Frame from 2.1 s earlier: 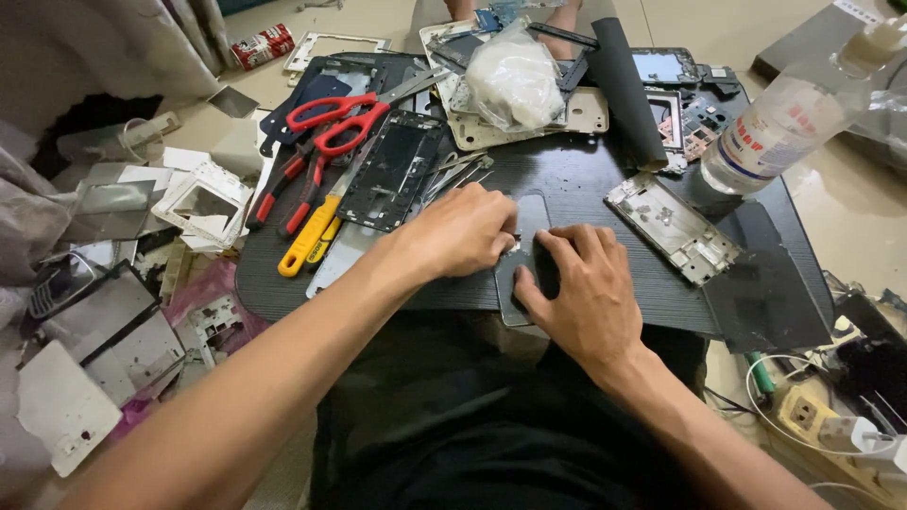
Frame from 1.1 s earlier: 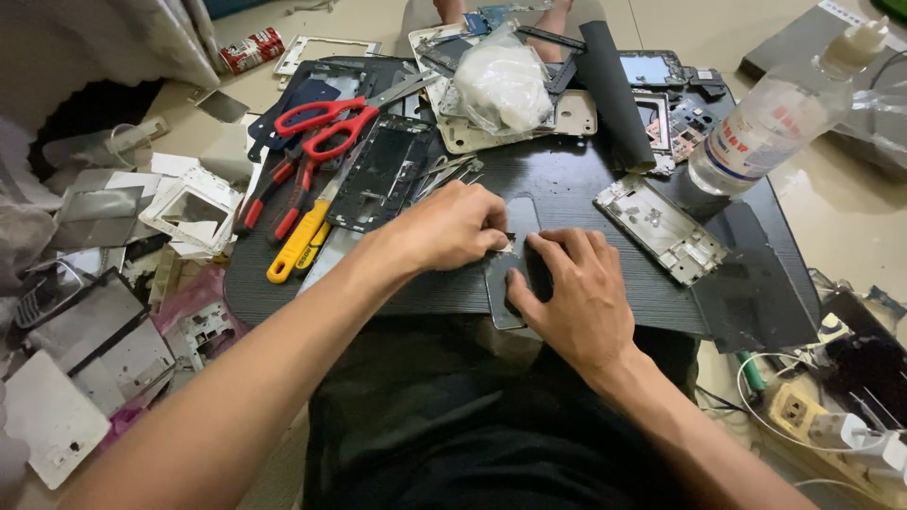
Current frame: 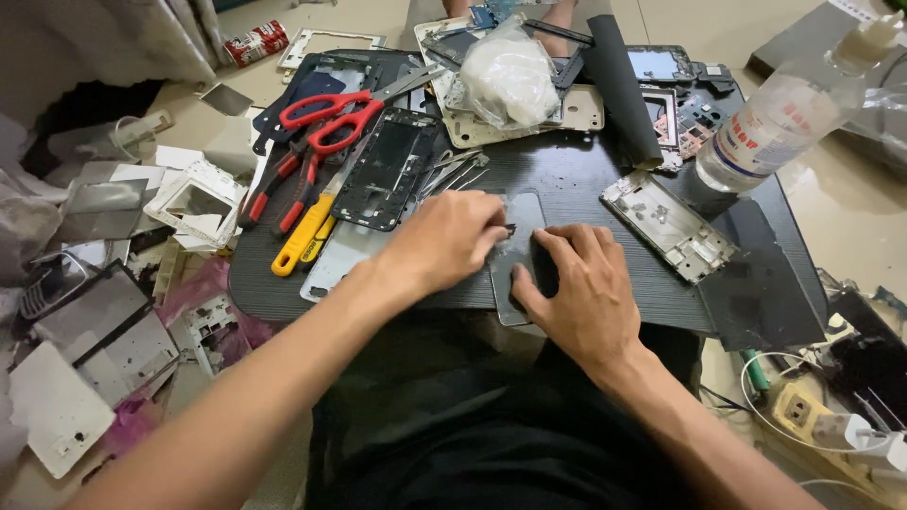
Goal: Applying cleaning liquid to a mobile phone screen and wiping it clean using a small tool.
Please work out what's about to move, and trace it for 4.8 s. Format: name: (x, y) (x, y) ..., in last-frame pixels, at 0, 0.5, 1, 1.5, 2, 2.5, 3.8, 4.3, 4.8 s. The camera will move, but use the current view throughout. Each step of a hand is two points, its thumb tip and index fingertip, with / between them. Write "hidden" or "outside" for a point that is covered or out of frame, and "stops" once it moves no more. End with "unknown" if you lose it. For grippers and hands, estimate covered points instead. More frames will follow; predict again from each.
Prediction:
right hand: (520, 268)/(539, 234) (520, 266)/(538, 234) (520, 269)/(539, 233) (519, 268)/(537, 234) (518, 265)/(537, 231) (520, 265)/(537, 230) (516, 275)/(539, 228) (512, 287)/(556, 260) (518, 287)/(562, 269)

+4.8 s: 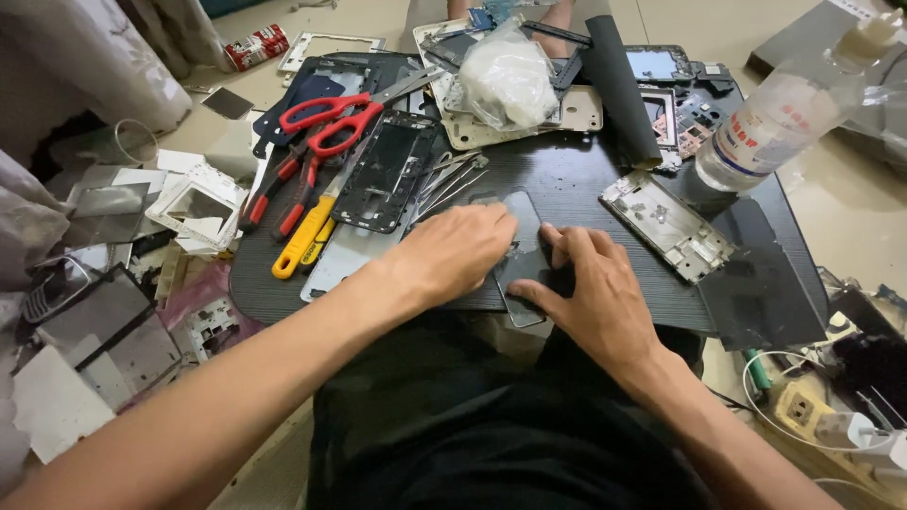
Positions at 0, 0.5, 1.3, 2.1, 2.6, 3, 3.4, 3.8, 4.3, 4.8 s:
left hand: (485, 231)/(498, 233) (497, 233)/(497, 237) (502, 244)/(492, 251) (495, 233)/(499, 242) (490, 236)/(482, 240) (499, 242)/(495, 250) (483, 237)/(494, 242) (488, 241)/(497, 249) (482, 244)/(477, 254) (490, 243)/(495, 245)

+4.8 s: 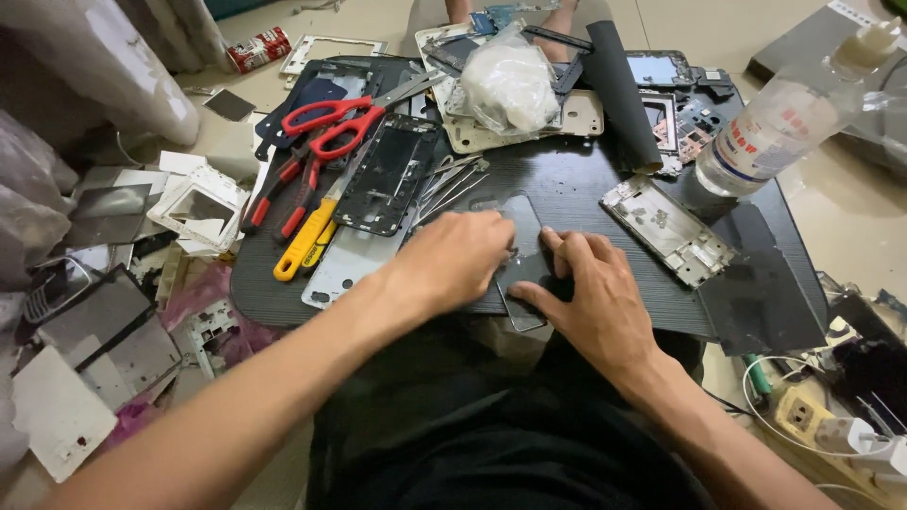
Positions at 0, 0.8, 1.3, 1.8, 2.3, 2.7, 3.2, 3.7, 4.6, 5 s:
left hand: (490, 245)/(495, 248) (483, 252)/(478, 267) (475, 241)/(490, 246) (481, 251)/(473, 260) (475, 255)/(484, 256) (478, 257)/(474, 259) (472, 250)/(471, 265) (472, 245)/(470, 255) (480, 253)/(472, 259) (469, 248)/(466, 270)
right hand: (519, 290)/(562, 279) (511, 289)/(539, 234) (514, 286)/(541, 244) (514, 289)/(543, 251) (512, 288)/(543, 257) (514, 284)/(536, 242) (509, 273)/(526, 234) (505, 274)/(533, 224) (504, 277)/(532, 231) (504, 281)/(528, 235)

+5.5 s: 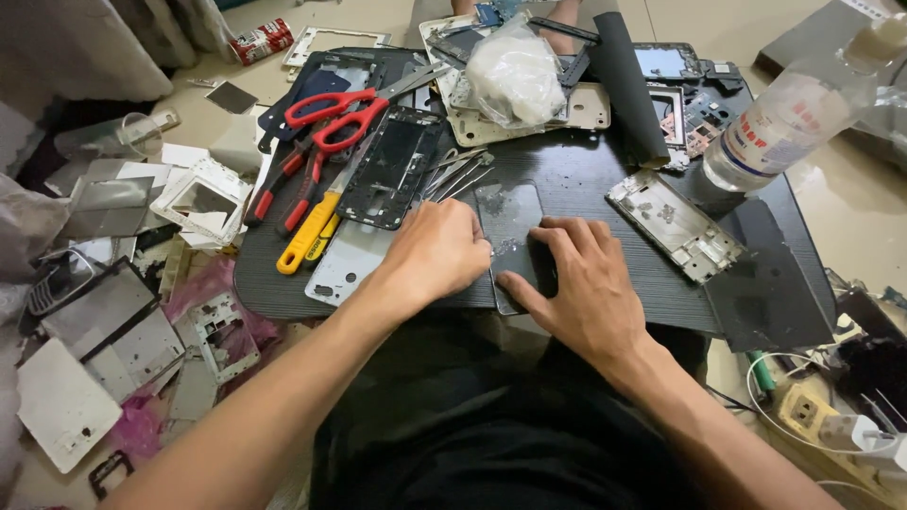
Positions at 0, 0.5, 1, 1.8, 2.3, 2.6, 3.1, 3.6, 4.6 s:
small razor blade: (488, 248) (491, 250) (487, 250) (494, 245) (495, 247) (486, 243) (471, 235) (455, 227) (455, 227)
left hand: (472, 246)/(473, 267) (473, 249)/(477, 267) (475, 250)/(478, 260) (481, 239)/(477, 256) (484, 246)/(484, 251) (477, 248)/(485, 253) (480, 227)/(472, 228) (463, 200)/(453, 189) (455, 260)/(464, 256)
right hand: (507, 277)/(534, 234) (505, 276)/(534, 233) (504, 280)/(533, 235) (505, 278)/(534, 234) (505, 279)/(534, 234) (507, 278)/(536, 235) (507, 272)/(536, 228) (513, 253)/(492, 238) (495, 290)/(532, 216)

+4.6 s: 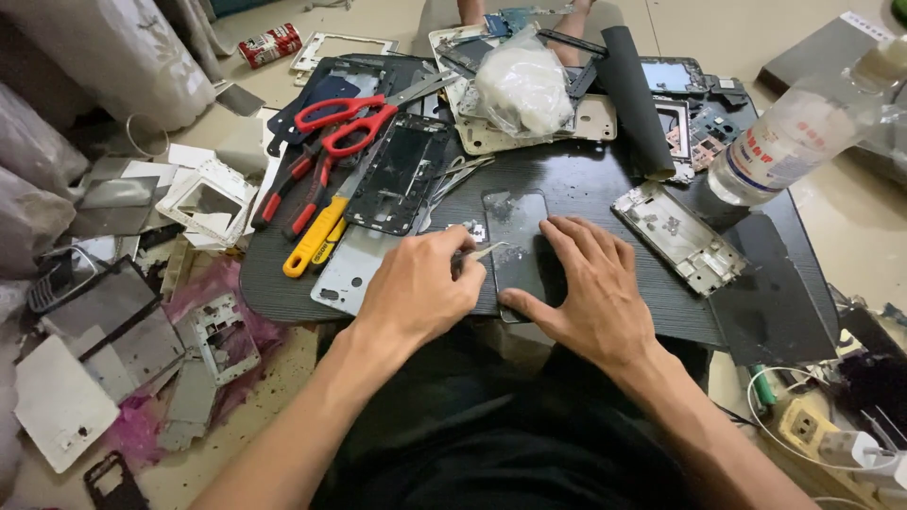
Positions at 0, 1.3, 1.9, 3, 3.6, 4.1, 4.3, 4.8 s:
left hand: (466, 264)/(473, 260) (480, 269)/(469, 275) (496, 265)/(487, 277) (480, 248)/(465, 254) (476, 264)/(461, 272) stops
right hand: (503, 294)/(541, 221) (500, 295)/(541, 227) (521, 278)/(538, 226) (656, 218)/(681, 202) (602, 220)/(603, 211) (582, 270)/(572, 242) (569, 276)/(559, 248) (614, 233)/(632, 213)

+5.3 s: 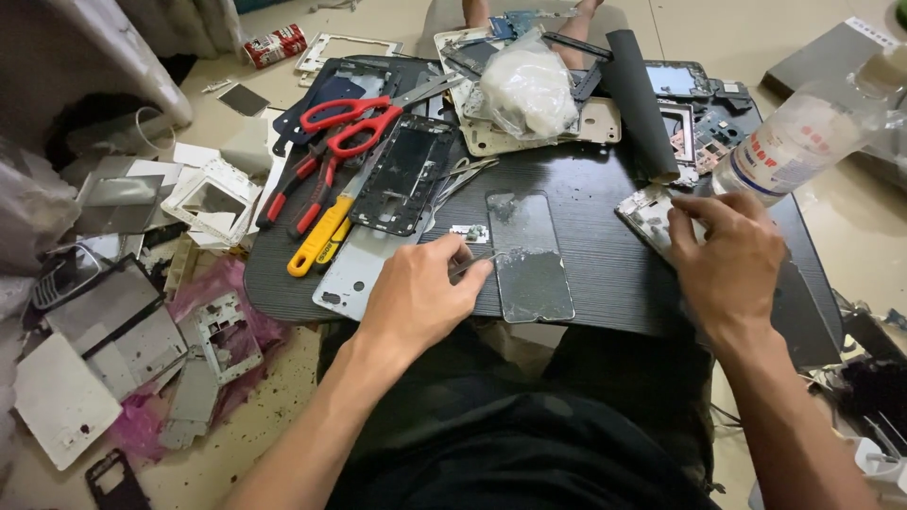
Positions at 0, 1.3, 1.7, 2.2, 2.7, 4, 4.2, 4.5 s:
curved metal tweezers: (473, 261) (495, 258) (489, 264) (491, 268) (490, 268) (505, 260) (518, 262) (520, 263)
left hand: (480, 267)/(463, 274) (487, 268)/(478, 270) (490, 272)/(477, 273) (491, 273)/(476, 274) (493, 269)/(479, 276) (500, 268)/(485, 276) (518, 271)/(502, 278) (516, 273)/(499, 279)
right hand: (677, 211)/(680, 197) (514, 323)/(545, 220) (515, 322)/(545, 220) (512, 322)/(538, 231) (513, 322)/(537, 233) (525, 289)/(540, 235) (521, 283)/(533, 250) (534, 267)/(537, 256)

